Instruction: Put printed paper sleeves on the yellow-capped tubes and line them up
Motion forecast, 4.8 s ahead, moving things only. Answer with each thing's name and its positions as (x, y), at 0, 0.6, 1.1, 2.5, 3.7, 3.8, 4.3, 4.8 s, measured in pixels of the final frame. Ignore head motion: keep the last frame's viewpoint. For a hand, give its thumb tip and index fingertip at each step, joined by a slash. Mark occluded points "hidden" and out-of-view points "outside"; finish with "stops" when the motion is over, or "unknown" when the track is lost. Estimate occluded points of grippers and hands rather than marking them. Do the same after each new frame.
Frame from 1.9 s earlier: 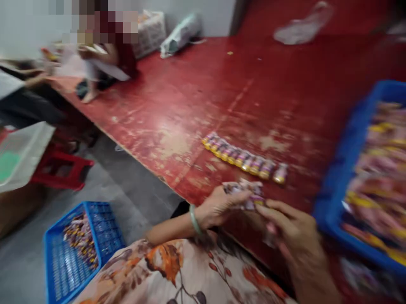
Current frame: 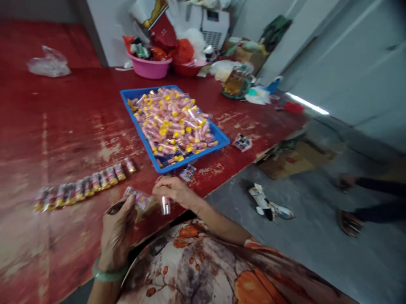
stack of printed paper sleeves: (132, 200) (112, 214) (103, 218) (104, 223) (119, 227) (119, 228) stops
yellow-capped pink tube: (165, 203) (148, 201) (139, 212) (138, 214) (128, 215) (128, 217) (131, 215) (132, 214)
left hand: (140, 195)/(131, 205) (119, 200)/(120, 213) (110, 203)/(114, 216) (115, 207)/(118, 223) (132, 219)/(137, 224) (133, 219)/(137, 224) (135, 220)/(140, 224) (137, 219)/(140, 222)
right hand: (155, 192)/(157, 196) (151, 204)/(149, 195) (146, 212)/(141, 207) (145, 216)/(143, 213) (145, 217)/(135, 216) (146, 217)/(134, 220) (148, 216)/(137, 222) (150, 216)/(138, 220)

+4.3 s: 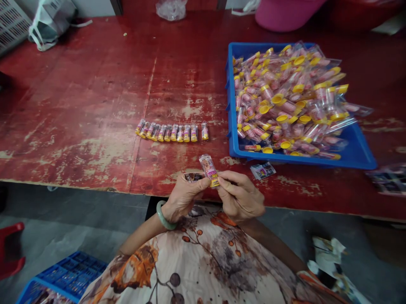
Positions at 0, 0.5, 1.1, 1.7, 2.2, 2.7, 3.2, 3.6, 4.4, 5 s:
stack of printed paper sleeves: (193, 177) (193, 177) (189, 176) (190, 175) (191, 175) (190, 174) (131, 153) (128, 143) (176, 160) (183, 162)
yellow-capped pink tube: (211, 172) (210, 172) (204, 168) (206, 170) (209, 172) (208, 172) (139, 147) (134, 138) (133, 143) (133, 143)
left hand: (213, 179)/(207, 183) (213, 179)/(207, 182) (207, 175)/(196, 183) (206, 174)/(201, 182) (207, 177)/(202, 184) (207, 177)/(202, 183) (148, 150)/(143, 158) (137, 143)/(131, 149) (183, 166)/(183, 158) (195, 166)/(195, 162)
right hand: (221, 182)/(215, 182) (218, 183)/(213, 180) (214, 181)/(207, 179) (213, 181)/(214, 168) (209, 186)/(212, 156) (208, 185)/(210, 160) (210, 182)/(212, 164) (215, 178)/(214, 166) (254, 131)/(251, 130) (203, 165)/(204, 173)

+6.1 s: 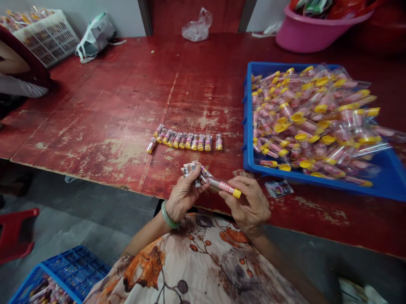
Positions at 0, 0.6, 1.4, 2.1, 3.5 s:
stack of printed paper sleeves: (191, 171) (191, 171) (200, 177) stops
yellow-capped pink tube: (225, 187) (213, 184) (216, 181) (219, 183) (216, 180)
left hand: (201, 167)/(198, 168) (204, 172)/(202, 174) (217, 184)/(214, 184) (221, 189)/(217, 185) (218, 184)/(217, 185)
right hand: (225, 191)/(228, 184) (215, 199)/(215, 185) (228, 193)/(223, 189) (231, 194)/(226, 194) (226, 192)/(223, 192)

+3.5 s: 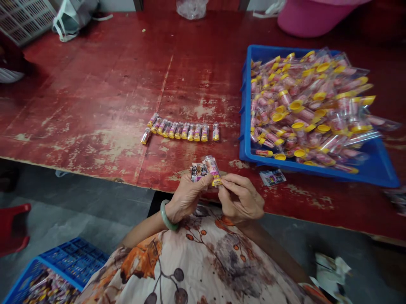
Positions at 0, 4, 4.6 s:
stack of printed paper sleeves: (199, 171) (163, 163) (169, 163)
yellow-capped pink tube: (214, 171) (148, 141) (148, 141)
yellow-capped pink tube: hidden (205, 173) (203, 181)
left hand: (216, 175)/(214, 176) (178, 161)/(175, 157) (183, 161)/(181, 162)
right hand: (224, 183)/(221, 183) (203, 169)/(196, 157) (201, 181)/(200, 177)

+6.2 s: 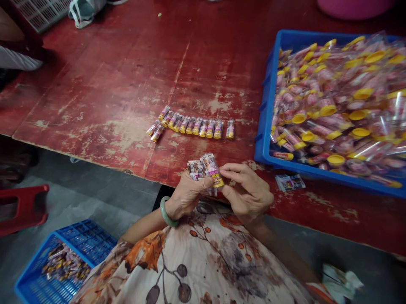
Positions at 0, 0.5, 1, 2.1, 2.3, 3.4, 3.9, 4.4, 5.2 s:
stack of printed paper sleeves: (196, 169) (196, 171) (196, 171) (191, 169) (193, 168) (186, 171) (157, 143) (152, 136) (143, 135)
yellow-capped pink tube: (214, 172) (212, 172) (212, 172) (207, 168) (208, 168) (198, 167) (163, 141) (162, 137) (163, 135)
left hand: (215, 178)/(214, 172) (213, 180)/(214, 174) (213, 180)/(213, 174) (210, 174)/(208, 171) (211, 175)/(210, 171) (202, 174)/(200, 170) (172, 148)/(165, 146) (163, 138)/(161, 145) (146, 131)/(149, 136)
right hand: (224, 180)/(219, 175) (222, 181)/(216, 176) (221, 180)/(215, 177) (217, 176)/(209, 175) (217, 176)/(209, 175) (205, 177)/(204, 168) (209, 176)/(205, 175) (207, 176)/(203, 177) (164, 141)/(160, 140)

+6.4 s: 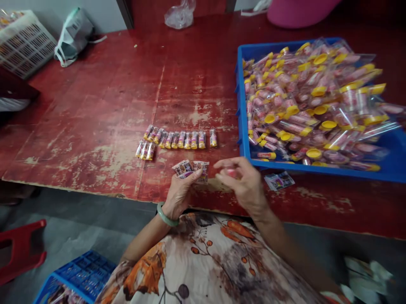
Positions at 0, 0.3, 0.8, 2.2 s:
stack of printed paper sleeves: (188, 169) (180, 169) (175, 170) (183, 185)
yellow-capped pink tube: (228, 174) (211, 170) (216, 190) (201, 185)
left hand: (203, 171)/(199, 166) (194, 169)/(191, 166) (189, 167)/(187, 168) (202, 191)/(202, 183)
right hand: (220, 173)/(227, 166) (200, 170)/(207, 166) (210, 191)/(208, 183) (216, 196)/(212, 195)

